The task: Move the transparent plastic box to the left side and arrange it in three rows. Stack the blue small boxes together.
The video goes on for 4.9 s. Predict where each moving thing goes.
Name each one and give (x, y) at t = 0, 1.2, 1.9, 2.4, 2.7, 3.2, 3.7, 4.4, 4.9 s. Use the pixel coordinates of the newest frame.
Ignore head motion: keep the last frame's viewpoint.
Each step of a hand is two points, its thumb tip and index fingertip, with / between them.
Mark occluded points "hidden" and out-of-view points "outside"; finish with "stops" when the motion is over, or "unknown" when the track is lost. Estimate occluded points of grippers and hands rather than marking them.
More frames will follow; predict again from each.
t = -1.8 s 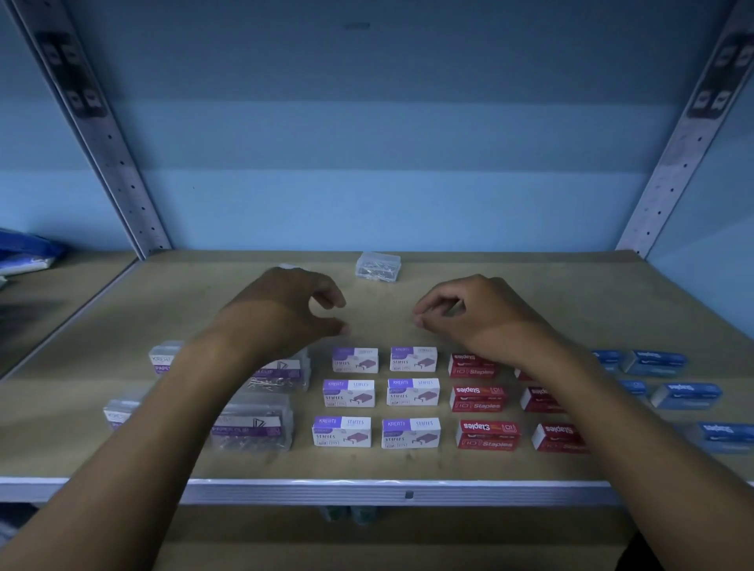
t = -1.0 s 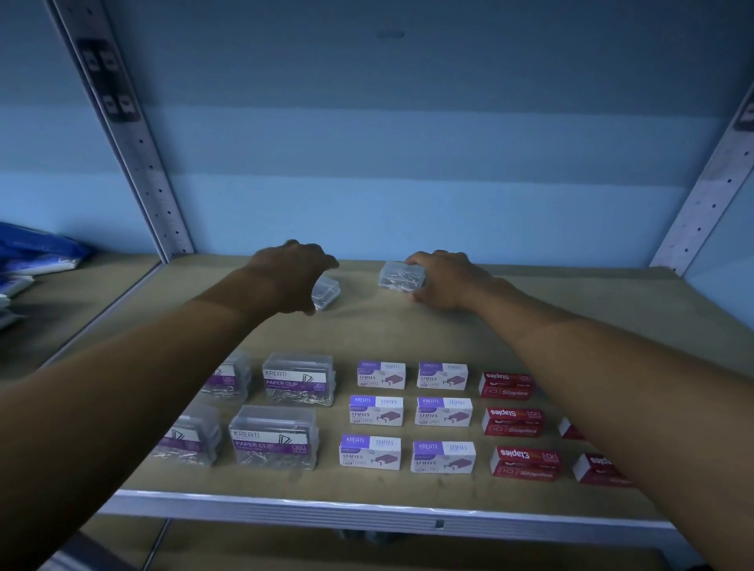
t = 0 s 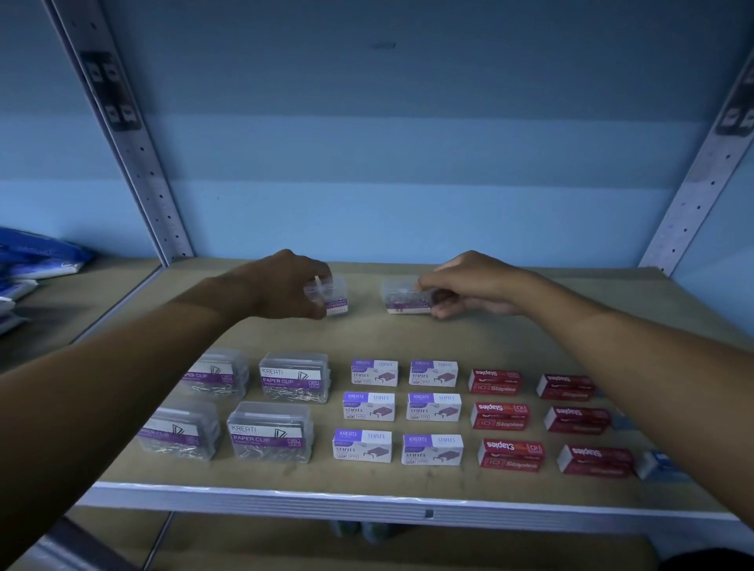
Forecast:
clear plastic paper clip box: (329, 295) (339, 307) (296, 324) (239, 335) (240, 335) (240, 345) (240, 345) hidden hidden
clear plastic paper clip box: (408, 295) (418, 293) (365, 315) (309, 336) (305, 337) (305, 337) (305, 337) hidden hidden
small blue staples box: (660, 466) (660, 466) (660, 466) (660, 466) (660, 466) (660, 466) (660, 466) (676, 464) (697, 471)
left hand: (323, 311)/(326, 290) (350, 310)/(346, 292) (285, 328)/(290, 310) (228, 335)/(242, 316) (228, 334)/(243, 313) (325, 305)/(328, 285) (663, 455)/(647, 407) (706, 476)/(703, 435) (706, 472)/(708, 437)
right hand: (418, 290)/(424, 295) (423, 303)/(427, 294) (365, 317)/(365, 298) (309, 338)/(307, 319) (304, 343)/(304, 320) (348, 301)/(349, 284) (694, 402)/(682, 380) outside outside/(747, 450)

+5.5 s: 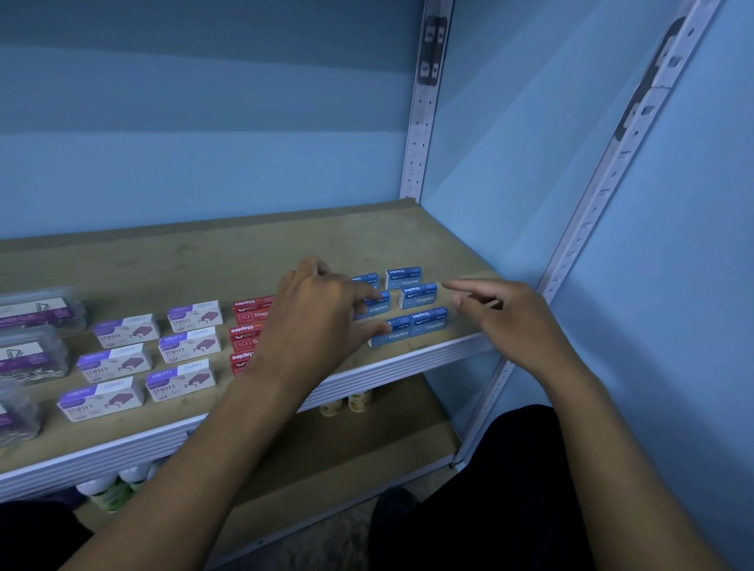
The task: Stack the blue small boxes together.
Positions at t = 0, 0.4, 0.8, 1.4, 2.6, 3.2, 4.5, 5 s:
small blue staples box: (372, 304) (372, 303) (373, 304) (380, 303) (387, 319) stops
small blue staples box: (418, 295) (417, 296) (416, 297) (424, 299) (426, 312) stops
small blue staples box: (365, 281) (365, 281) (365, 281) (365, 281) (365, 281) (365, 281) (379, 289) (386, 304)
small blue staples box: (404, 278) (404, 278) (404, 278) (404, 278) (404, 278) (404, 278) (414, 287) (422, 297)
left hand: (391, 324)/(379, 287) (375, 302)/(359, 276) (367, 299)/(360, 286) (373, 293)/(368, 284) (394, 323)/(380, 305) (375, 279)/(356, 256) (372, 277)/(369, 271) (383, 294)/(379, 287)
right hand: (455, 294)/(442, 281) (431, 282)/(424, 271) (426, 284)/(419, 279) (433, 286)/(426, 284) (423, 318)/(421, 301) (417, 265)/(416, 251) (421, 276)/(413, 273) (433, 288)/(422, 283)

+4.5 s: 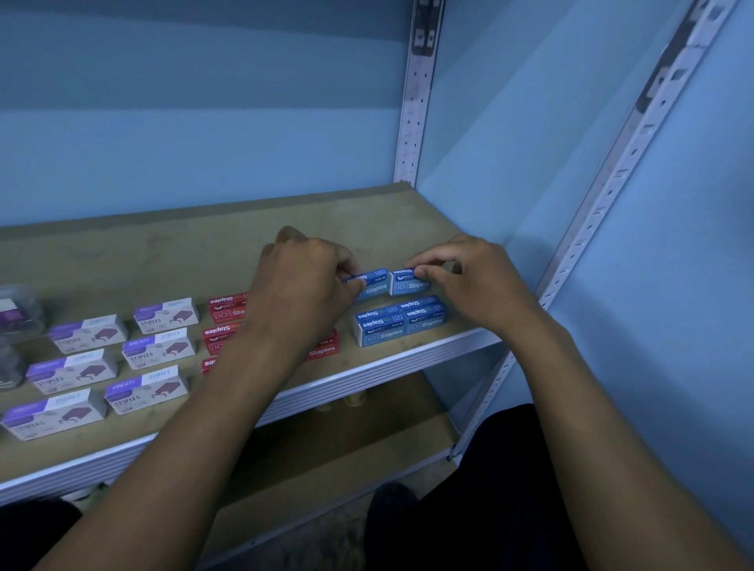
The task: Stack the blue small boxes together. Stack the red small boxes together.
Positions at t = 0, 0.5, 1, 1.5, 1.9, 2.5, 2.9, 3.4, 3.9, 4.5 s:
small blue staples box: (370, 284) (379, 300) (381, 305) (377, 307) (377, 307) hidden hidden hidden hidden hidden
small blue staples box: (409, 280) (418, 291) (415, 297) (416, 299) (416, 299) hidden hidden hidden hidden hidden
small red staples box: (220, 338) (220, 338) (220, 338) (220, 338) (220, 338) (220, 338) (220, 338) (225, 333) (227, 348) (233, 353)
left hand: (362, 270)/(359, 264) (374, 290)/(370, 281) (372, 297)/(371, 290) (396, 328)/(373, 296) (360, 307)/(335, 280) (228, 312)/(224, 286) (236, 321)/(229, 304) (245, 314)/(243, 298) (247, 329)/(245, 313) (251, 332)/(250, 325)
right hand: (417, 268)/(408, 264) (429, 281)/(418, 275) (424, 290)/(411, 285) (419, 329)/(410, 288) (417, 291)/(417, 241) (302, 297)/(294, 274) (299, 319)/(289, 302) (306, 313)/(293, 299) (310, 323)/(293, 307) (305, 327)/(290, 323)

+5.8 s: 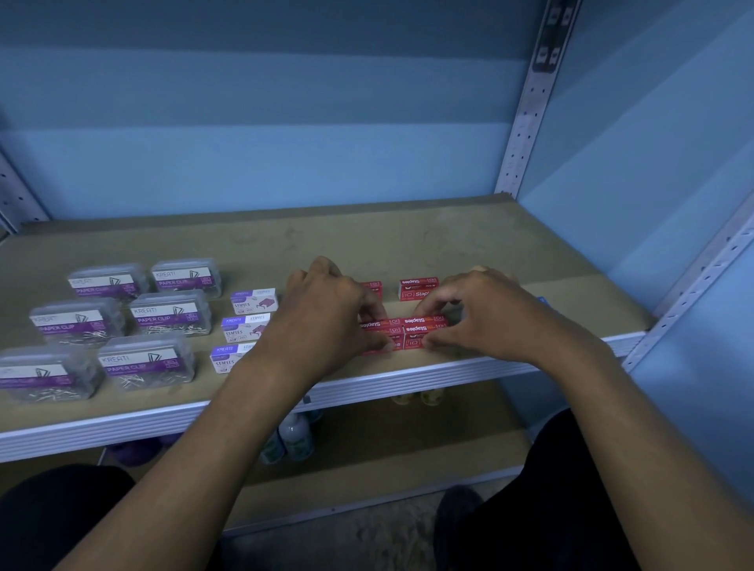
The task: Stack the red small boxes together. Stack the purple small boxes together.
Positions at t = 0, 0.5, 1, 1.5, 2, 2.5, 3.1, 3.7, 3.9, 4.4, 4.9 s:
small red staples box: (370, 290) (370, 290) (366, 292) (378, 306) (382, 311) (380, 316) (378, 317) (378, 317) (378, 317) hidden hidden
small red staples box: (418, 288) (418, 288) (417, 289) (421, 299) (420, 307) (419, 312) (422, 312) (422, 312) hidden hidden hidden
left hand: (395, 337)/(387, 307) (359, 285)/(351, 263) (355, 282)/(354, 277) (374, 292)/(372, 281) (381, 302)/(382, 288) (380, 303)/(384, 293) (400, 338)/(377, 298) (382, 328)/(372, 284) (341, 316)/(332, 278) (250, 319)/(246, 289) (248, 320)/(246, 305)
right hand: (414, 338)/(412, 311) (420, 280)/(415, 257) (418, 280)/(410, 273) (422, 292)/(417, 282) (419, 300)/(412, 290) (419, 304)/(410, 294) (414, 337)/(413, 295) (407, 318)/(411, 276) (378, 303)/(381, 266) (305, 307)/(307, 287) (309, 310)/(302, 300)

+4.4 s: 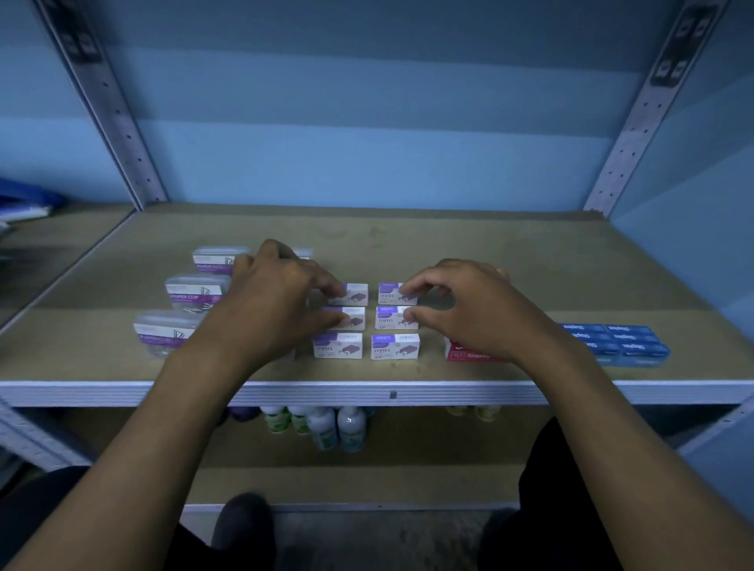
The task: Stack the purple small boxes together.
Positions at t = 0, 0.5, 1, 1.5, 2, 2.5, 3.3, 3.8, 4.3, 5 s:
small purple and white staples box: (346, 318) (345, 318) (345, 315) (346, 323) (347, 331) stops
small purple and white staples box: (396, 318) (395, 317) (395, 316) (396, 321) (395, 328) stops
left hand: (352, 310)/(348, 282) (347, 312)/(344, 297) (343, 299)/(343, 292) (342, 308)/(342, 299) (344, 319)/(345, 309) (343, 319)/(346, 315) (357, 349)/(357, 321) (363, 350)/(360, 320) (343, 290)/(345, 261) (334, 281)/(343, 279)
right hand: (402, 306)/(403, 286) (401, 309)/(395, 298) (400, 308)/(394, 303) (402, 314)/(396, 307) (401, 319)/(393, 316) (404, 320)/(393, 322) (393, 345)/(395, 325) (392, 346)/(390, 328) (402, 289)/(399, 262) (404, 286)/(394, 280)

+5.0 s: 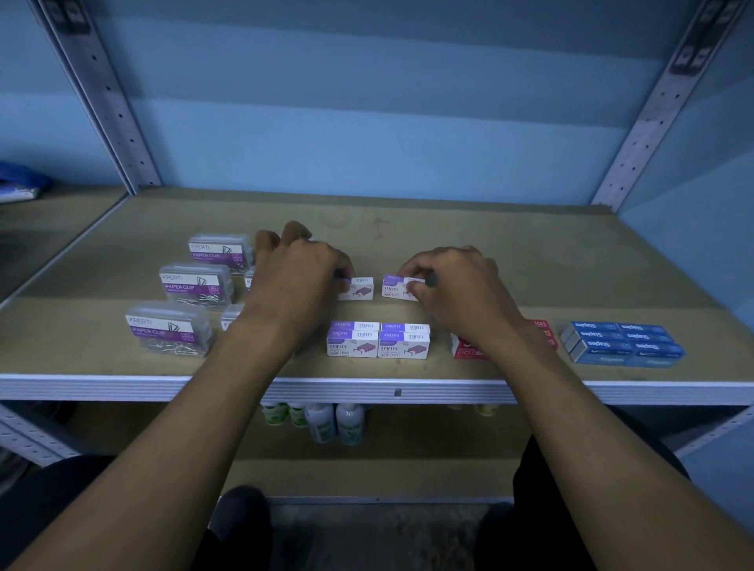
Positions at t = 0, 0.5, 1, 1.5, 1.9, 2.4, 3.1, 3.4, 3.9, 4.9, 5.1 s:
small purple and white staples box: (355, 288) (364, 300) (367, 315) (363, 319) stops
small purple and white staples box: (403, 287) (409, 298) (411, 315) (405, 320) (408, 320) (408, 320) (408, 320) (408, 320) (408, 320) (408, 320) hidden
left hand: (338, 273)/(347, 271) (355, 283)/(359, 277) (360, 301)/(365, 291) (358, 301)/(367, 299) (363, 340)/(358, 299) (362, 342)/(359, 301) (474, 345)/(475, 301) (474, 349)/(471, 311) (478, 353)/(474, 310) (367, 291)/(371, 261) (274, 284)/(275, 257)
right hand: (411, 280)/(400, 273) (417, 291)/(405, 286) (420, 311)/(405, 305) (422, 312)/(400, 314) (409, 346)/(408, 309) (410, 345)/(409, 308) (535, 357)/(521, 319) (533, 354)/(518, 315) (534, 356)/(518, 313) (429, 303)/(424, 267) (345, 297)/(337, 265)

